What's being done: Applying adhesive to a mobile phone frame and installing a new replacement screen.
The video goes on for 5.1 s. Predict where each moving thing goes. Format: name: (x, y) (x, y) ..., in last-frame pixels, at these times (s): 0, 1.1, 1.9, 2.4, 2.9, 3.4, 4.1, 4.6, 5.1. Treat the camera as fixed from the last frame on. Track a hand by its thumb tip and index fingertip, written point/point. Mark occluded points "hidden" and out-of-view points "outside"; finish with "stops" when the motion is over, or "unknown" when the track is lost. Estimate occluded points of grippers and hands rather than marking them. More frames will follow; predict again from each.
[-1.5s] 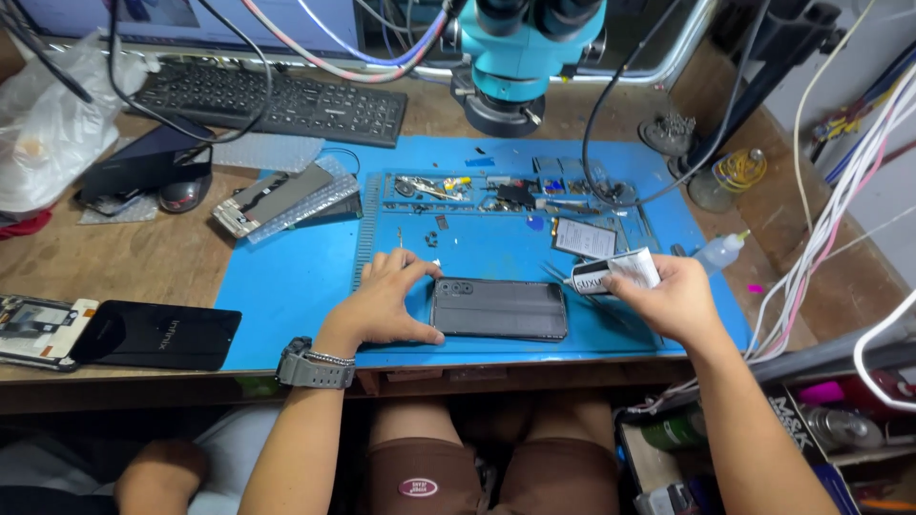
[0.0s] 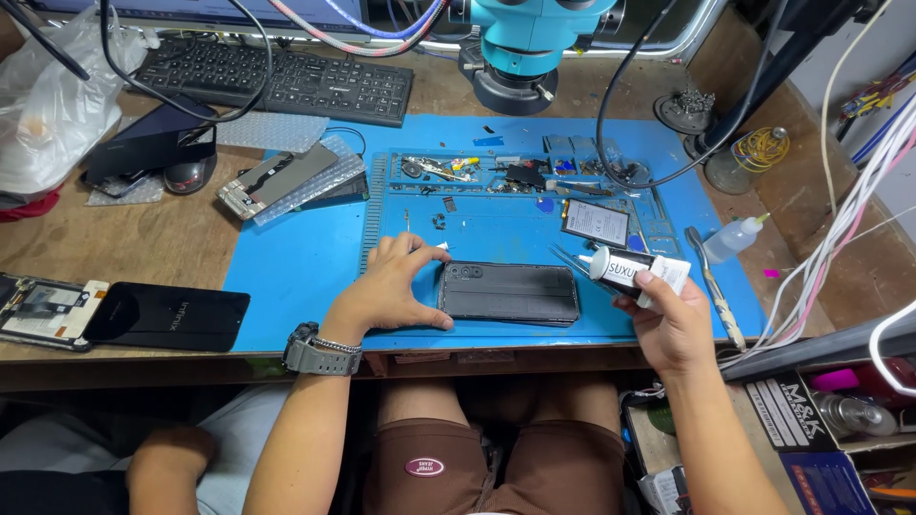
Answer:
black and white T-700 glue tube: (637, 272) (619, 245) (553, 203) (554, 208) (553, 209) (555, 205) (545, 210) (540, 214) (538, 216)
small white glue cap: (442, 246) (469, 210) (481, 194) (483, 193) (482, 192) (498, 194) (488, 198) hidden hidden
left hand: (453, 332)/(446, 263) (473, 218)/(477, 206) (485, 196)/(484, 198) (484, 196)/(483, 198) (484, 196)/(482, 199) (483, 192)/(480, 204) (491, 199)/(488, 199) (489, 209)/(489, 208) (488, 209)/(490, 213)
right hand: (635, 269)/(643, 264) (620, 244)/(620, 241) (557, 203)/(560, 194) (560, 215)/(561, 203) (557, 216)/(560, 204) (551, 211)/(555, 192) (539, 220)/(545, 198) stops

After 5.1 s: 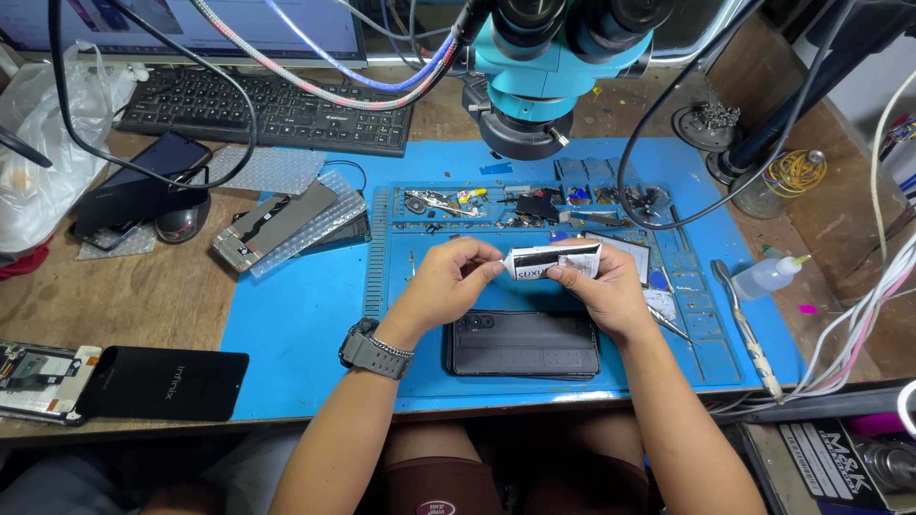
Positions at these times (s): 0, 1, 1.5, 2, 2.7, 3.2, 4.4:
black and white T-700 glue tube: (552, 263) (558, 258) (548, 261) (406, 235) (397, 243) stops
small white glue cap: hidden (499, 261) hidden hidden (353, 272) stops
dark blue phone back cover: (522, 342) (522, 342) (522, 342) (522, 342) (522, 342) (527, 345) (530, 270)
left hand: (497, 263)/(499, 265) (502, 261)/(507, 256) (494, 270)/(504, 269) (366, 261)/(368, 267) (477, 362)/(469, 284) (471, 381)/(476, 306) (441, 312)/(431, 230)
right hand: (548, 270)/(553, 246) (549, 260)/(556, 246) (539, 265)/(546, 257) (565, 252)/(557, 235) (589, 243)/(576, 229) (604, 242)/(585, 228) (599, 333)/(566, 290)

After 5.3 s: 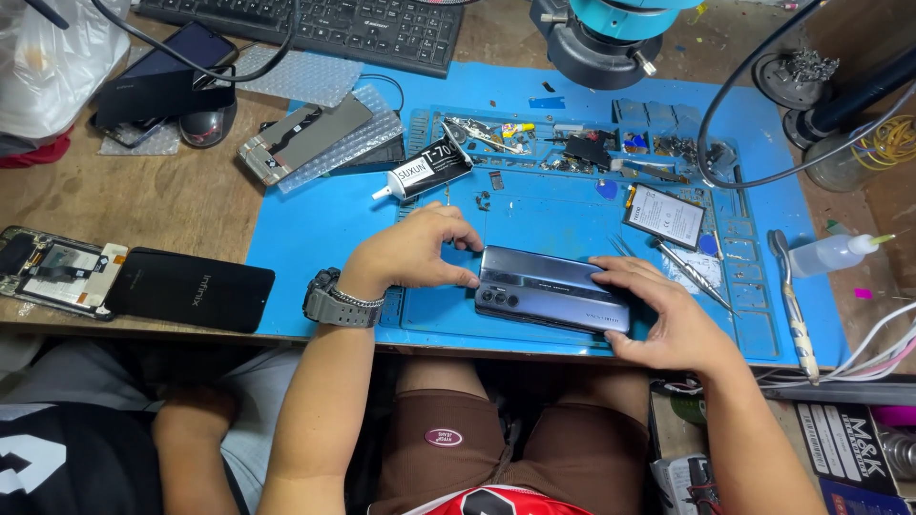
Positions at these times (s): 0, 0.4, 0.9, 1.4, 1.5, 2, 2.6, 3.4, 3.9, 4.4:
dark blue phone back cover: (552, 290) (553, 291) (553, 291) (552, 294) (552, 294) (553, 293) (554, 294) (557, 298) (563, 297) (580, 299)
black Tecno smartphone: (551, 298) (551, 298) (551, 298) (551, 298) (551, 298) (551, 298) (551, 298) (557, 301) (564, 300) (581, 302)
left hand: (477, 285)/(475, 252) (476, 287)/(476, 255) (477, 288)/(478, 254) (482, 293)/(490, 252) (486, 298)/(492, 254) (490, 301)/(492, 259) (513, 318)/(513, 266) (546, 326)/(548, 278) (551, 326)/(556, 277) (585, 330)/(573, 275)
right hand: (608, 334)/(595, 279) (608, 335)/(595, 281) (608, 336)/(595, 282) (606, 335)/(592, 282) (606, 335)/(591, 282) (600, 331)/(592, 282) (582, 325)/(580, 273) (568, 330)/(577, 277) (611, 341)/(622, 318) (592, 366)/(615, 339)

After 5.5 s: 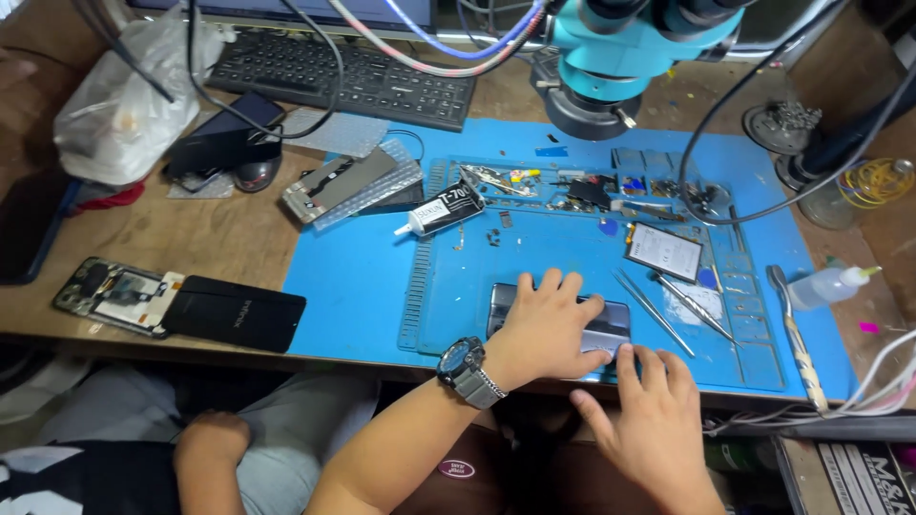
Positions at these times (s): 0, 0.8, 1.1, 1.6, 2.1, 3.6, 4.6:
dark blue phone back cover: (580, 320) (556, 316) (556, 317) (561, 323) (557, 321) (577, 341) (575, 346)
black Tecno smartphone: (580, 326) (558, 339) (557, 337) (561, 330) (557, 325) (577, 341) (575, 346)
left hand: (608, 356)/(595, 306) (527, 344)/(523, 291) (508, 348)/(515, 298) (502, 339)/(507, 300) (500, 338)/(499, 315) (549, 335)/(541, 321) (559, 345)/(554, 326)
right hand: (580, 394)/(628, 345) (588, 348)/(621, 314) (589, 353)/(590, 291) (598, 358)/(594, 307) (588, 354)/(579, 311) (626, 351)/(631, 333) (608, 363)/(606, 348)

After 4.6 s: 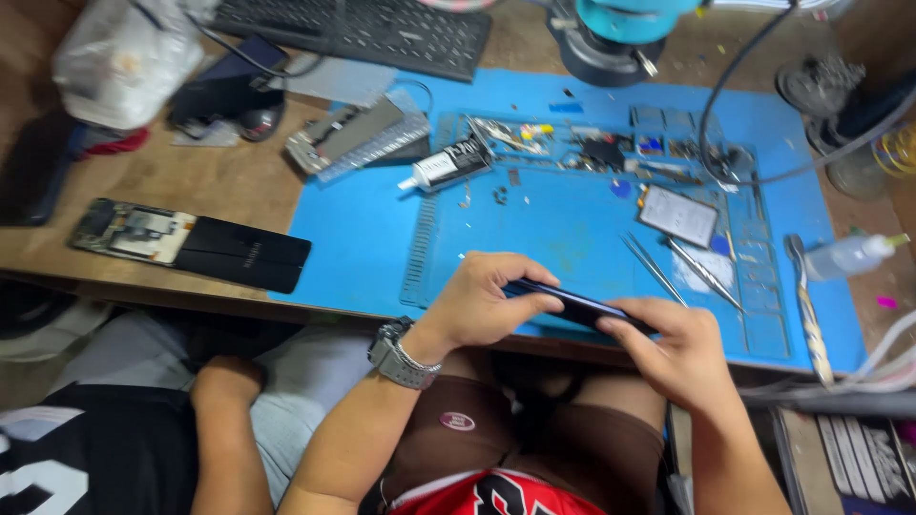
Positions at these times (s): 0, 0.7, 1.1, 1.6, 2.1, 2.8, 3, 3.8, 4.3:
dark blue phone back cover: (575, 305) (560, 276) (553, 259) (562, 248) (572, 254) hidden hidden hidden hidden
black Tecno smartphone: (575, 305) (560, 276) (553, 259) (562, 248) (574, 254) (561, 283) (580, 276) (586, 275) (588, 274)
left hand: (559, 302)/(555, 282) (551, 273)/(553, 270) (549, 253)/(542, 264) (541, 273)/(541, 273) (544, 285)/(561, 260) (548, 275)/(536, 275) (554, 277)/(549, 275) (468, 191)/(464, 197) (532, 143)/(539, 139)
right hand: (608, 323)/(607, 309) (606, 295)/(586, 286) (576, 284)/(560, 264) (571, 292)/(592, 250) (538, 324)/(582, 249) (547, 291)/(558, 274) (569, 280)/(578, 266) (579, 275)/(584, 261) (580, 274)/(584, 260)

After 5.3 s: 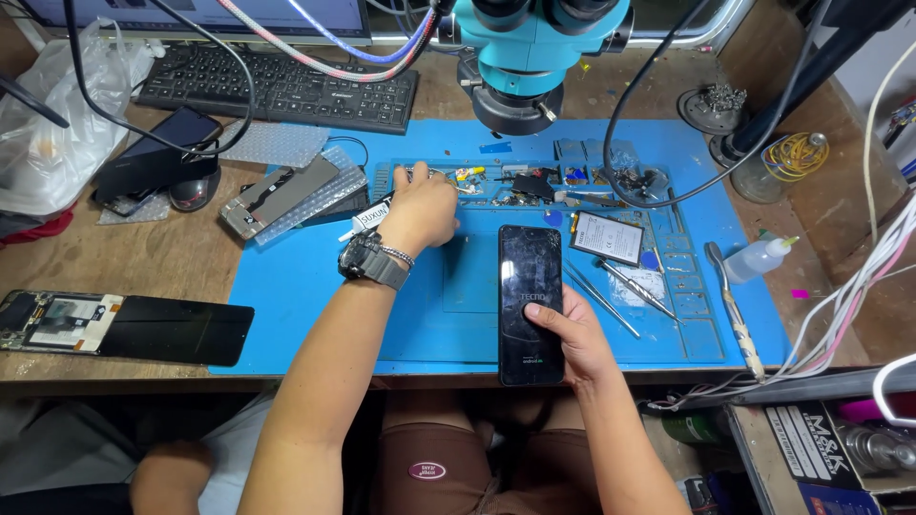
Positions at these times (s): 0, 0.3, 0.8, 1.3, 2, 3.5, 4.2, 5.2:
left hand: (453, 226)/(445, 209) (454, 204)/(452, 201) (476, 247)/(500, 239) (491, 252)/(493, 232) (488, 250)/(487, 243) (492, 254)/(494, 242) (487, 265)/(484, 254) (485, 248)/(492, 251)
right hand: (525, 304)/(527, 290) (532, 306)/(533, 292) (545, 305)/(542, 295) (537, 309)/(536, 295) (526, 308)/(530, 292) (531, 309)/(533, 293) (519, 318)/(525, 298) (522, 310)/(527, 289)

